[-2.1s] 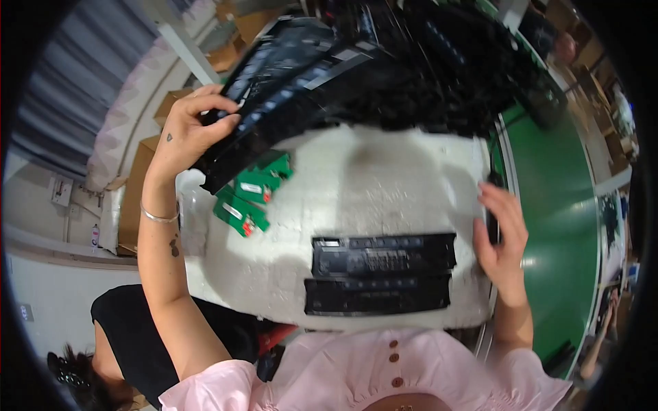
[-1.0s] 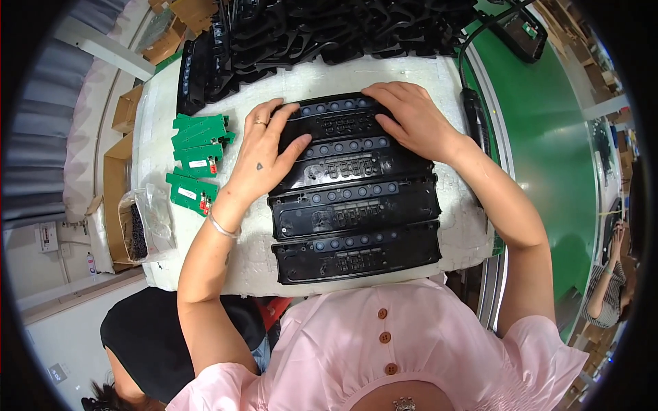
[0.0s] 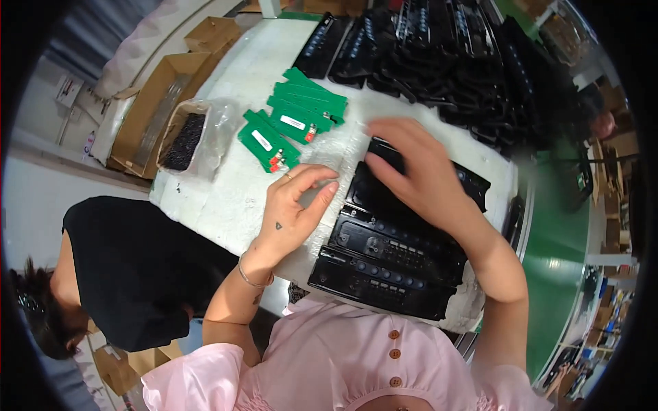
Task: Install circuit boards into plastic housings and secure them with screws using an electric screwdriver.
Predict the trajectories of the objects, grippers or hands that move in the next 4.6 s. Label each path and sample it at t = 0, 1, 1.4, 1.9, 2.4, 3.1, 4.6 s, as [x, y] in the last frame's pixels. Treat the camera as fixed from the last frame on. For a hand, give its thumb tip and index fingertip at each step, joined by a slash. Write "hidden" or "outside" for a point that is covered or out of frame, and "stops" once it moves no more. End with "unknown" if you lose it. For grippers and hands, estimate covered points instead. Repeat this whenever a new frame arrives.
green circuit board: [296, 122] [273, 138] [274, 174] [285, 184] [351, 143] [437, 167] hidden
green circuit board: hidden hidden hidden hidden hidden [368, 178] [382, 178]
left hand: [334, 191]/[335, 174] [260, 153]/[242, 111] [260, 162]/[234, 138] [250, 146]/[288, 127] [329, 112]/[351, 102] [332, 131]/[370, 135] [348, 170]/[364, 135]
right hand: [379, 162]/[376, 130] [299, 130]/[297, 124] [279, 152]/[293, 136] [279, 171]/[280, 140] [363, 169]/[368, 130] [457, 191]/[454, 169] unknown

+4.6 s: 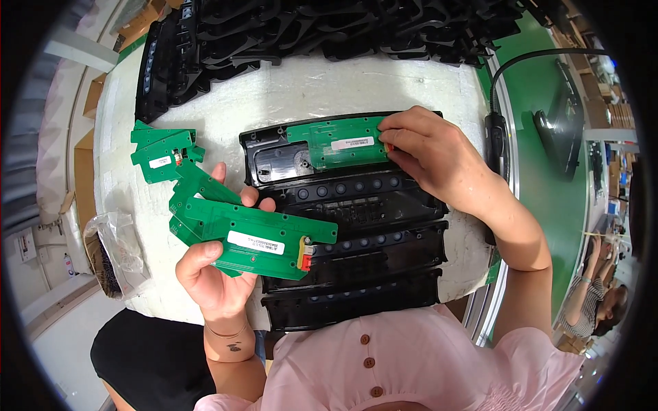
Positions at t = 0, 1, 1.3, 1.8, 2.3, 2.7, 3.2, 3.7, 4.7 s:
green circuit board: [255, 240] [349, 197] [357, 205] [351, 203] stops
green circuit board: hidden [215, 217] [218, 207] [218, 210] [220, 212] [223, 212] [261, 213] [367, 252] [355, 249]
green circuit board: hidden hidden hidden hidden hidden hidden [256, 255] [218, 223] [218, 226]
left hand: [215, 252]/[225, 168] [175, 222]/[206, 175] [198, 204]/[213, 172] [199, 206]/[216, 173] [201, 207]/[218, 175] [194, 212]/[223, 171] [235, 234]/[261, 172] [171, 210]/[189, 176] [175, 210]/[196, 179]

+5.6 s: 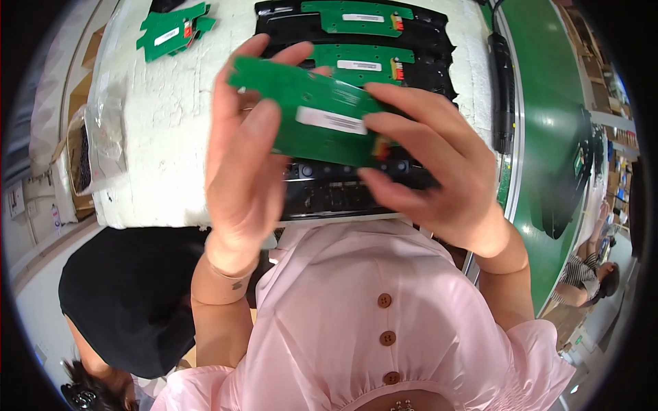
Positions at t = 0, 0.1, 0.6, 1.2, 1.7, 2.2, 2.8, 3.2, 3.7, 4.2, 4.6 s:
green circuit board: [324, 118] [360, 152] [362, 184] stops
black electric screwdriver: [502, 90] [502, 90] [502, 90] [502, 90] hidden hidden [500, 123] [569, 112] [564, 98] [609, 89] hidden
handful of small black screws: hidden hidden hidden hidden hidden hidden hidden [148, 66] [294, 57] [328, 60] [331, 69]
left hand: [233, 103]/[259, 43] [262, 165]/[212, 81] [310, 221]/[291, 164] [316, 225]/[317, 193] [228, 186]/[217, 156] [96, 119]/[95, 121] [60, 126]/[61, 134] [131, 54]/[141, 41] [285, 18]/[312, 19] [329, 28]/[353, 27] [336, 37]/[355, 31]
right hand: [386, 173]/[385, 128] [412, 187]/[410, 148] [407, 210]/[396, 177] [413, 204]/[405, 184] [432, 183]/[436, 156] [476, 124]/[476, 103] [493, 79]/[508, 59] [559, 101]/[568, 72] [544, 88]/[561, 60] unknown

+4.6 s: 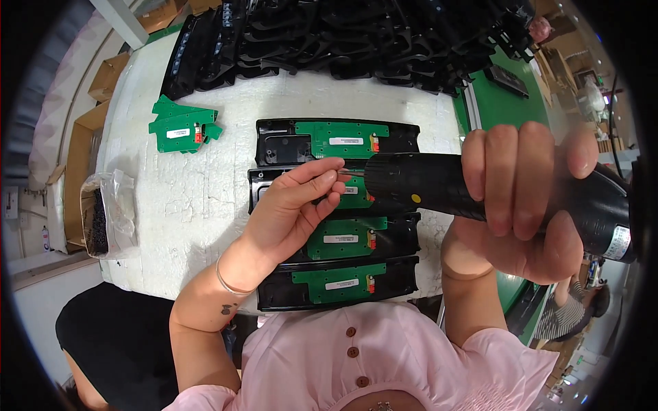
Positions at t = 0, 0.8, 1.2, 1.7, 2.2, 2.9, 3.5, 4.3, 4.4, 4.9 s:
black electric screwdriver: [504, 195] [420, 76] [394, 61] [382, 64] [398, 179] [326, 44] [375, 82] [372, 78] [378, 77] [371, 80]
handful of small black screws: [318, 200] [329, 214] [312, 204] [303, 201] [300, 202] [305, 200] [289, 189] [318, 207] [320, 212] [306, 201]
left hand: [323, 173]/[338, 163] [326, 182]/[357, 180] [329, 193]/[346, 193] [305, 170]/[319, 166] [288, 166]/[306, 169] [308, 170]/[327, 174] [287, 155]/[303, 149] [317, 175]/[348, 175] [322, 180]/[350, 183] [325, 187]/[337, 180]
right hand: [555, 254]/[583, 167] [398, 61]/[391, 31] [369, 54]/[366, 38] [377, 61]/[373, 31] [474, 249]/[507, 137] [292, 37]/[298, 21] [431, 66]/outside [370, 78]/[351, 42] [367, 78]/[353, 49] [344, 88]/[341, 67]

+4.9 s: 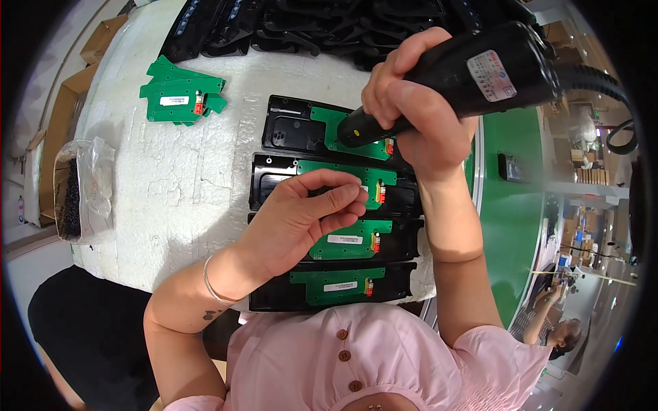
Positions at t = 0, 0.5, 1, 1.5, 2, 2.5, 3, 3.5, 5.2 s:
black electric screwdriver: [447, 87] [515, 192] [491, 144] [450, 57] [451, 52] [516, 236] [482, 117] [473, 112] [489, 105]
handful of small black screws: [319, 197] [315, 197] [327, 206] [322, 196] [318, 200] [317, 206] [339, 220] [329, 219] [340, 225]
left hand: [343, 184]/[356, 178] [318, 157]/[332, 162] [327, 159]/[361, 169] [345, 186]/[359, 187] [331, 172]/[345, 166] [312, 164]/[337, 173] [346, 187]/[370, 192] [348, 187]/[362, 184] [349, 196]/[372, 195]
right hand: [404, 85]/[402, 61] [553, 247]/[598, 188] [509, 146]/[521, 81] [429, 38]/[425, 27] [427, 41]/[428, 24] [549, 307]/[588, 238] [468, 106]/[466, 75] [445, 104]/[446, 82] [468, 88]/[474, 72]

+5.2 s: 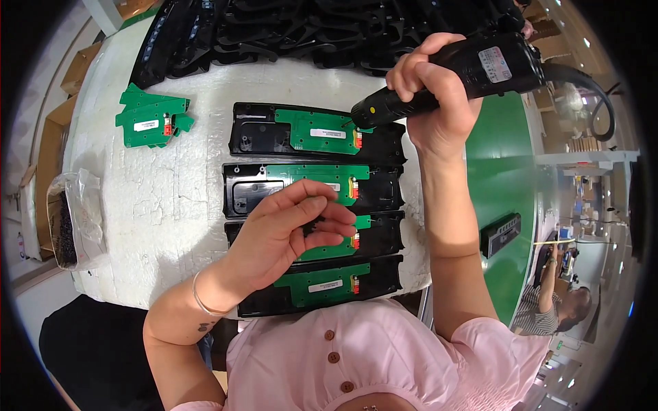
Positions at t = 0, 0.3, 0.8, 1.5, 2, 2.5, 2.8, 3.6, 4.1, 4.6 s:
black electric screwdriver: [447, 80] [437, 74] [481, 221] [444, 66] [429, 57] [477, 134] [474, 196] [457, 273] [471, 132] [460, 110]
handful of small black screws: [311, 225] [295, 209] [294, 218] [311, 228] [292, 211] hidden hidden [291, 223] [312, 230] [294, 214]
left hand: [316, 195]/[341, 192] [319, 201]/[330, 194] [294, 183]/[310, 180] [312, 192]/[340, 197] [310, 198]/[322, 198] [310, 188]/[324, 186] [311, 176]/[329, 177] [283, 180]/[306, 197] [314, 198]/[342, 193] [320, 207]/[334, 200]
right hand: [421, 66]/[426, 49] [413, 63]/[414, 52] [531, 291]/[575, 229] [428, 47]/[426, 32] [411, 38]/[407, 33] [502, 143]/[515, 99] [554, 265]/[568, 209] [484, 370]/[536, 303] [480, 123]/[489, 88] [440, 101]/[443, 76]

